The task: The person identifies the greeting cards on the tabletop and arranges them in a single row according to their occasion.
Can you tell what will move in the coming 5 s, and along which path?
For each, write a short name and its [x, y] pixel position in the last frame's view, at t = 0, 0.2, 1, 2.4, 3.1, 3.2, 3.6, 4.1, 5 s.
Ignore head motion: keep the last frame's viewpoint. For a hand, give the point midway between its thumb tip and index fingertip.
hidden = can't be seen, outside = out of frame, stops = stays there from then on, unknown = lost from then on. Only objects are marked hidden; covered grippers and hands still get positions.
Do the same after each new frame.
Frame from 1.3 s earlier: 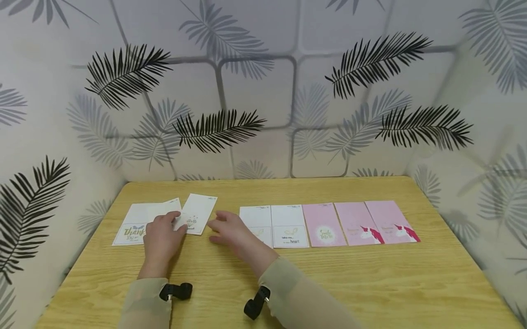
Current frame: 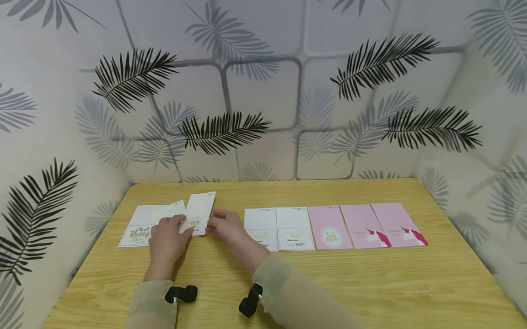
cream greeting card with gold diamond: [198, 214] [200, 215] [208, 217] [226, 220] [227, 222] [227, 222] [226, 224] [226, 227] [225, 230]
left hand: [195, 220] [196, 220] [193, 219] [216, 217] [217, 218] [217, 218] [217, 220] [217, 224] [216, 226]
right hand: [217, 212] [214, 213] [223, 211] [246, 214] [246, 224] [245, 226] [243, 231] [243, 233] [240, 235]

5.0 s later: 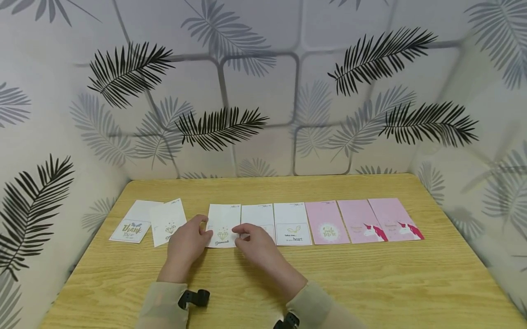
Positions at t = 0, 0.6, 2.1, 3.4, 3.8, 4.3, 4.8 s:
left hand: [214, 222] [214, 223] [210, 219] [163, 222] [164, 224] stops
right hand: [238, 230] [239, 230] [237, 230] [198, 215] [190, 215] [188, 218] [187, 221]

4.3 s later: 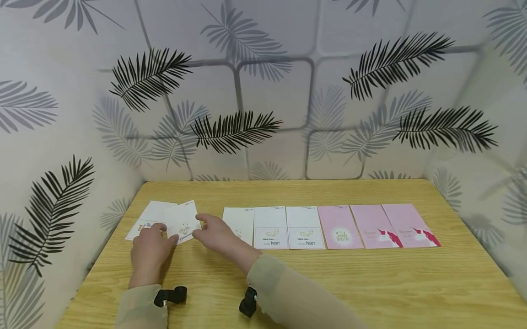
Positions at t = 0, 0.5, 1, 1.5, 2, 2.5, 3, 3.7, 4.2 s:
cream greeting card with gold diamond: [182, 222] [183, 222] [182, 221] [182, 220] [187, 217] [195, 218] [202, 222] [203, 227] [203, 228]
left hand: [180, 227] [180, 228] [179, 228] [180, 227] [183, 222] [188, 219] [194, 222] [195, 226] [198, 227]
right hand: [201, 220] [201, 223] [200, 219] [199, 222] [203, 222] [213, 225] [218, 229] [218, 230] [218, 233]

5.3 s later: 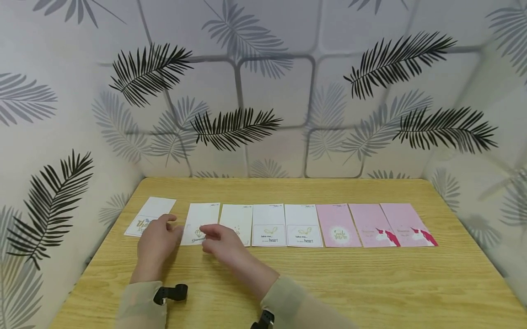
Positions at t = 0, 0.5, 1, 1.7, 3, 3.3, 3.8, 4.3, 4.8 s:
white thank-you card with gold lettering: [151, 217] [151, 217] [151, 216] [152, 216] [153, 220] [153, 217] [159, 209] [163, 214] [165, 219]
left hand: [187, 219] [166, 213] [155, 209] [153, 215] [150, 218] [144, 214] [149, 207] [153, 212] [158, 218]
right hand: [207, 230] [200, 223] [197, 221] [192, 223] [195, 224] [193, 225] [186, 226] [181, 231] [180, 235]

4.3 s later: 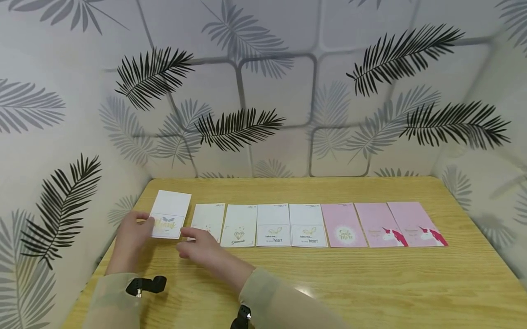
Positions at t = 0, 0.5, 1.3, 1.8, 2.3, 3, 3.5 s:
white thank-you card with gold lettering: [169, 215] [171, 220] [173, 224] stops
left hand: [160, 213] [165, 219] [167, 224] stops
right hand: [186, 231] [186, 235] [187, 242] [189, 239] [190, 240] [189, 241] [193, 237]

